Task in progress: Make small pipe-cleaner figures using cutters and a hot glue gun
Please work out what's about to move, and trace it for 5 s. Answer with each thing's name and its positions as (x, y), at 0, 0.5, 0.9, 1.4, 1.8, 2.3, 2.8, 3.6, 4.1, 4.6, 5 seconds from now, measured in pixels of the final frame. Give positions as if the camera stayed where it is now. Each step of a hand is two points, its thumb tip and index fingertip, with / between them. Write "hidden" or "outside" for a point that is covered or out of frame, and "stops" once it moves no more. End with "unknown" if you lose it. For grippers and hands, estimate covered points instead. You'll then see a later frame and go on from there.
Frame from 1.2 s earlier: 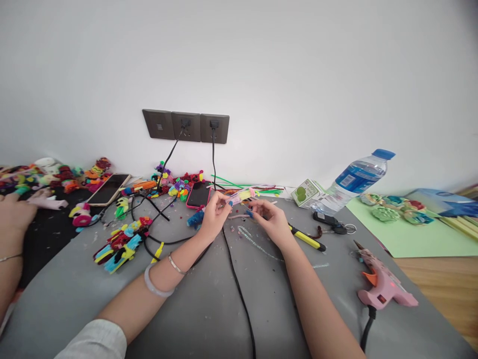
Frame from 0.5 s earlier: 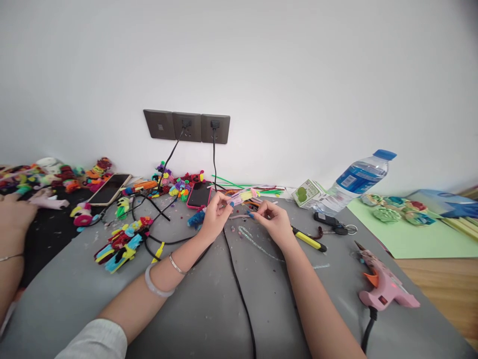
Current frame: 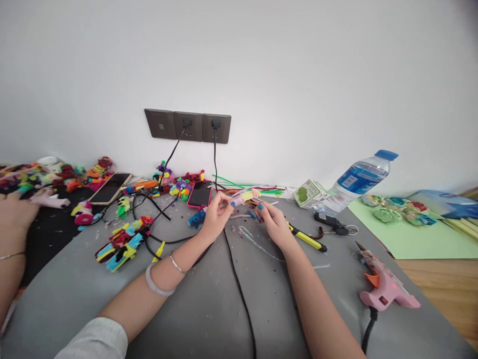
pink and yellow pipe-cleaner figure: (244, 196) (245, 197) (245, 197) (246, 198) (248, 200) (250, 203) (251, 205) (251, 203) (253, 206) (253, 206) (245, 197)
left hand: (235, 203)/(230, 203) (236, 204)/(231, 203) (236, 204)/(231, 203) (237, 204)/(232, 204) (238, 206)/(233, 205) (239, 207)/(235, 207) (242, 209)/(236, 209) (241, 208)/(236, 207) (243, 210)/(237, 210) (243, 211)/(237, 210) (237, 203)/(231, 204)
right hand: (259, 204)/(260, 219) (253, 210)/(251, 210) (251, 211)/(250, 212) (248, 214)/(253, 218) (251, 210)/(247, 213) (253, 210)/(247, 211) (251, 212)/(247, 214) (251, 213)/(246, 210) (251, 213)/(247, 212) (250, 214)/(247, 213) (255, 208)/(251, 211)

